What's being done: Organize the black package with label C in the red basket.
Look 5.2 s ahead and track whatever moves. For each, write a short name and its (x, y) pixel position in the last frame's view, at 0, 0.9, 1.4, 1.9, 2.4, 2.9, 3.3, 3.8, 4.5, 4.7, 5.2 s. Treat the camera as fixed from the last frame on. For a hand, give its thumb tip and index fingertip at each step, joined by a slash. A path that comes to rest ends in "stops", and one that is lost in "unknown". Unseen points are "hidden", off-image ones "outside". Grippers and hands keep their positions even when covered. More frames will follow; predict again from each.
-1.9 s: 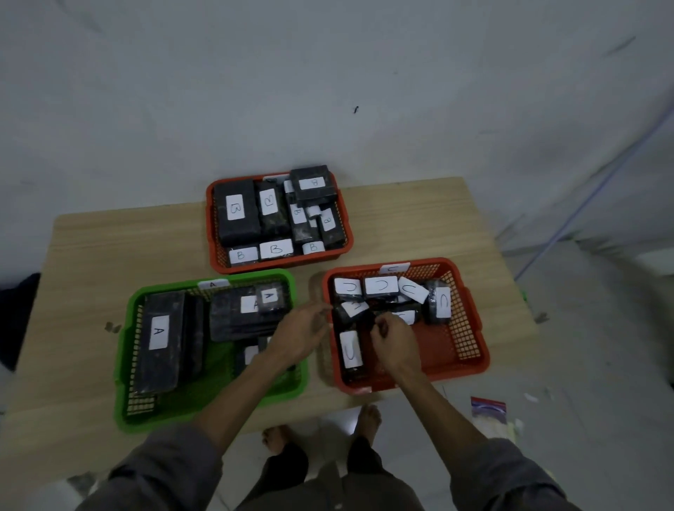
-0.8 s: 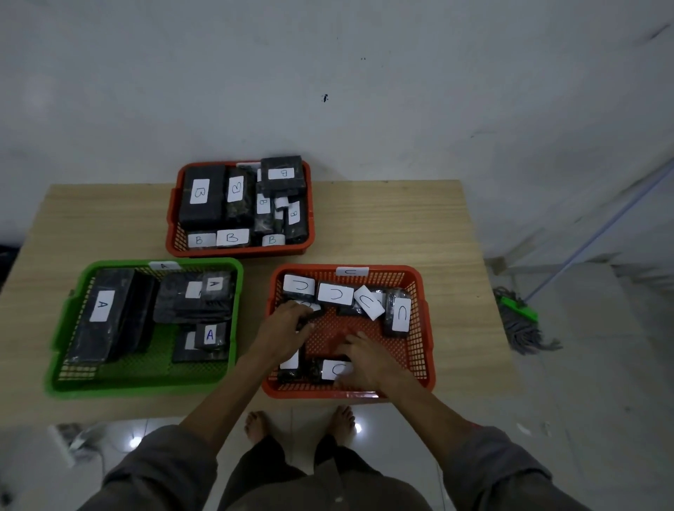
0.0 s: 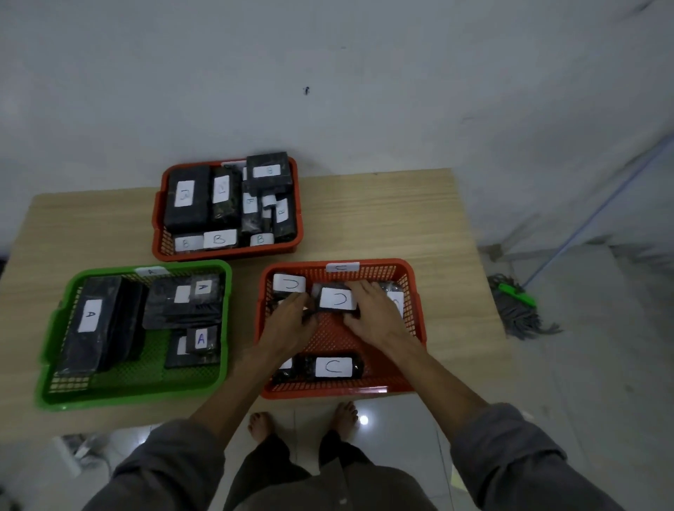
boxy black package labeled C: (336, 298) (315, 341) stops
thin black package labeled C: hidden (326, 320) (328, 321) (335, 317) (346, 306) (358, 335) (352, 342) (355, 343) (361, 340) stops
glossy black package labeled C: (393, 301) (393, 301) (393, 301) (393, 301) (393, 301) (393, 301) (393, 301) (387, 300) (393, 331) (393, 335) (398, 326)
left hand: (317, 316)/(316, 308) (290, 321)/(290, 309) (309, 339)/(306, 324) (308, 335)/(309, 324) (325, 313)/(324, 300) (330, 340)/(334, 328) (325, 338)/(332, 327) (334, 332)/(333, 325) (351, 342)/(354, 330) (355, 343)/(357, 330) (387, 348)/(388, 334)
right hand: (348, 315)/(345, 284) (328, 355)/(316, 318) (330, 328)/(330, 308) (346, 327)/(343, 311) (361, 293)/(352, 310) (369, 314)/(371, 323) (362, 331)/(363, 338) (374, 305)/(383, 292) (395, 335)/(393, 299) (396, 341)/(388, 303) (399, 326)/(397, 313)

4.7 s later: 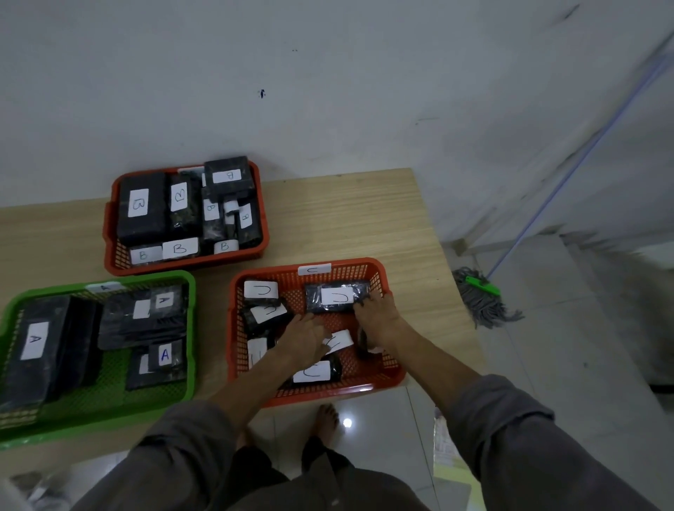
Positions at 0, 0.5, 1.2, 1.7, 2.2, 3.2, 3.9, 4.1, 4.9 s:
glossy black package labeled C: (368, 333) (373, 325) (358, 368) stops
left hand: (330, 343)/(331, 331) (362, 346)/(362, 332) (335, 370)/(343, 344) (320, 364)/(331, 338) (316, 364)/(332, 344) (323, 341)/(325, 331) (326, 349)/(322, 335) (327, 353)/(323, 334) (301, 305)/(301, 298)
right hand: (370, 338)/(360, 301) (372, 322)/(370, 310) (368, 359)/(363, 344) (364, 348)/(361, 336) (364, 359)/(357, 346) (359, 316)/(344, 285) (328, 337)/(342, 337) (340, 343)/(343, 339) (351, 315)/(336, 284)

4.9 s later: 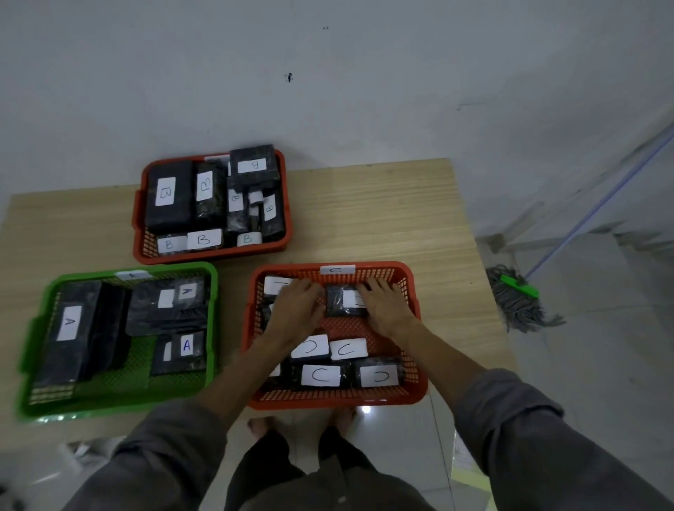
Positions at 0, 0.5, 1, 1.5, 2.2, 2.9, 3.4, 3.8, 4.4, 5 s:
long black package labeled C: (354, 300) (352, 319) (355, 309) (375, 313) (380, 316) stops
small black package labeled C: (278, 287) (278, 287) (278, 287) (278, 287) (285, 295) (293, 292) (333, 318) (339, 333) (340, 331) (335, 326)
small black package labeled C: (288, 317) (288, 317) (288, 317) (288, 317) (288, 317) (288, 317) (288, 320) (311, 307) (306, 306) (300, 304)
left hand: (322, 306)/(322, 298) (291, 308)/(283, 280) (288, 309)/(280, 290) (293, 306)/(286, 290) (290, 302)/(292, 289) (280, 306)/(288, 286) (289, 333)/(294, 297) (306, 319)/(315, 287) (295, 315)/(302, 287) (293, 316)/(296, 293)
right hand: (374, 317)/(359, 284) (362, 337)/(356, 299) (360, 337)/(367, 286) (376, 325)/(393, 291) (366, 331)/(370, 294) (314, 280)/(314, 306) (341, 320)/(348, 301) (348, 334)/(353, 312) (350, 342)/(351, 308) (344, 335)/(348, 302)

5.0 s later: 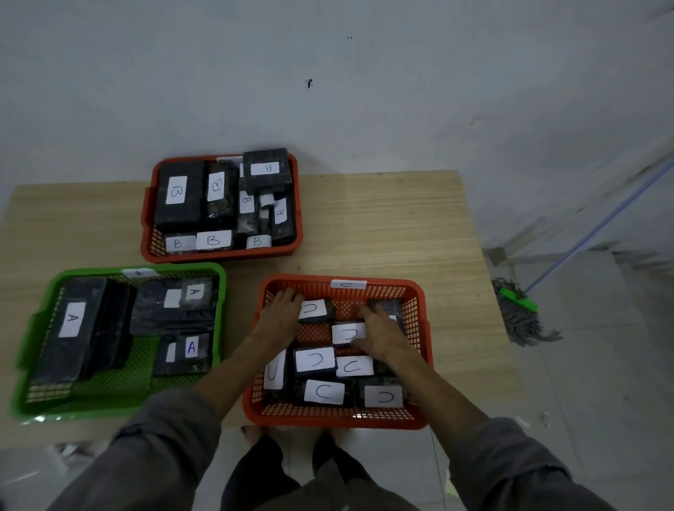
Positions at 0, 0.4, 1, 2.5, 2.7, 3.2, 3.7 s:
red basket labeled C: (339, 351) (339, 351) (339, 351) (334, 364) (329, 368) (326, 352) (319, 333)
small black package labeled C: (349, 334) (350, 340) (350, 343) (285, 408) stops
small black package labeled C: (313, 311) (319, 314) (316, 320) (254, 381) stops
left hand: (300, 321)/(304, 298) (312, 331)/(304, 308) (327, 330)/(301, 306) (282, 386)/(277, 343) (269, 437)/(270, 364) (272, 433)/(266, 370) (274, 409)/(260, 355)
right hand: (351, 343)/(356, 310) (359, 343)/(362, 326) (357, 335)/(359, 323) (294, 450)/(299, 412) (299, 438)/(316, 397) (396, 392)/(419, 366) (381, 366)/(407, 338)

